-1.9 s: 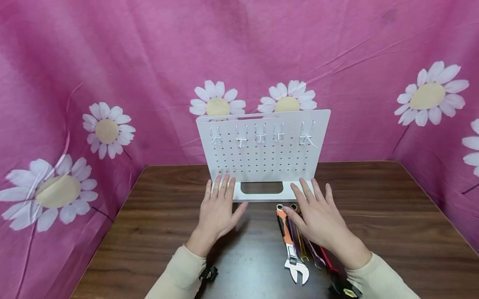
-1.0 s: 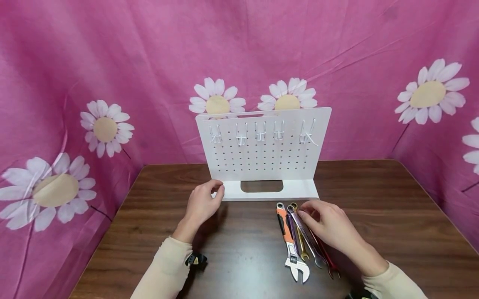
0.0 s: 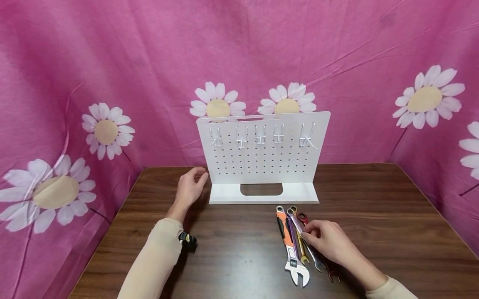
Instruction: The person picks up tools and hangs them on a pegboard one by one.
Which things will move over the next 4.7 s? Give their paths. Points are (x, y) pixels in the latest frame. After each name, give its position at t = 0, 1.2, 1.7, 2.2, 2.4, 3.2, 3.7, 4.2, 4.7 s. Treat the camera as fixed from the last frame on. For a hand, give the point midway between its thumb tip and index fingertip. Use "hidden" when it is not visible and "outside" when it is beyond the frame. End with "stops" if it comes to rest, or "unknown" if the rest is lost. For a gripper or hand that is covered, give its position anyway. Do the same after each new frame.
silver combination wrench: (305, 240) (308, 238) (307, 230) (302, 222) (300, 221) (284, 212) (270, 208) (257, 202) (245, 193)
left hand: (209, 172) (215, 165) stops
right hand: (308, 239) (310, 237) (310, 228) (306, 220) (302, 219) (286, 208) (273, 203) (260, 199) (247, 190)

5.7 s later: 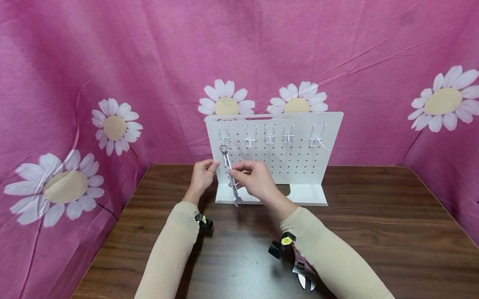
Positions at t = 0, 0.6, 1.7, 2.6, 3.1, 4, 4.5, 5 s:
silver combination wrench: (231, 176) (227, 172) (226, 158) stops
right hand: (233, 172) (228, 167) (232, 160) (255, 177) (272, 189) (293, 215) (298, 233) (300, 239)

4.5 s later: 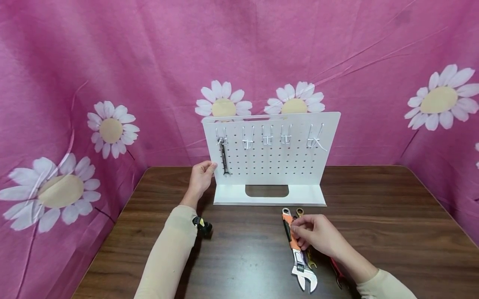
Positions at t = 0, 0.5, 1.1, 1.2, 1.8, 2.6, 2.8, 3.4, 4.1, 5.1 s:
orange-handled adjustable wrench: (296, 248) (296, 248) (296, 248) (296, 248) (295, 250) (303, 248) (302, 245) (297, 237) (283, 219) (265, 190)
right hand: (297, 234) (299, 239) (297, 240) (297, 240) (295, 244) (300, 240) (299, 238) (294, 231) (282, 212) (264, 188)

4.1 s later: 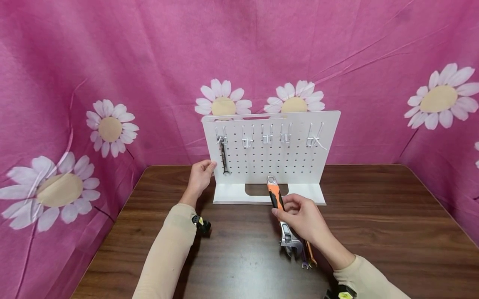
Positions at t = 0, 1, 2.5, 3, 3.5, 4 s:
orange-handled adjustable wrench: (282, 218) (264, 189) (254, 178) (252, 172) (250, 168) (250, 165)
right hand: (281, 211) (264, 187) (254, 176) (252, 167) (250, 163) (256, 170)

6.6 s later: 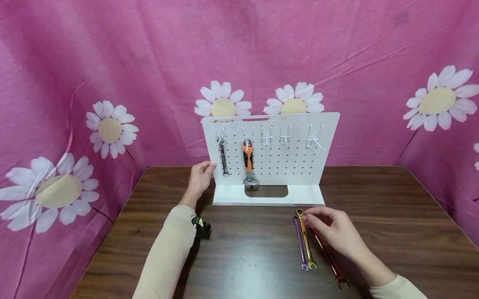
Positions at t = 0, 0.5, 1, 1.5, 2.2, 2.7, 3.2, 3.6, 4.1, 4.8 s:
red combination wrench: (325, 250) (325, 250) (325, 250) (325, 250) (325, 250) (325, 250) (328, 252) (331, 253) (330, 249) (324, 235)
right hand: (312, 217) (318, 226) (320, 232) (324, 237) (332, 246) (330, 251) (332, 253) (334, 253) (332, 248) (325, 236)

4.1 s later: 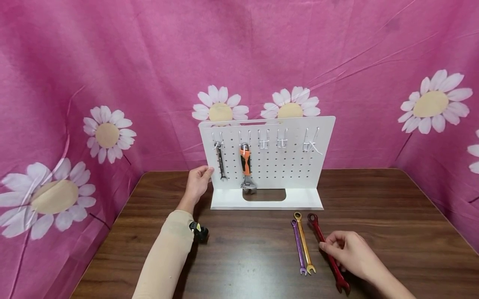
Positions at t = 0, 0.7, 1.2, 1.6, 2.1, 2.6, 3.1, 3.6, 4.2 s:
red combination wrench: (328, 252) (322, 238) (312, 230) (306, 222) (299, 212) (292, 203) (283, 194) (274, 184) (268, 177)
right hand: (330, 251) (323, 239) (313, 229) (307, 222) (302, 213) (295, 202) (286, 194) (278, 185) (271, 178)

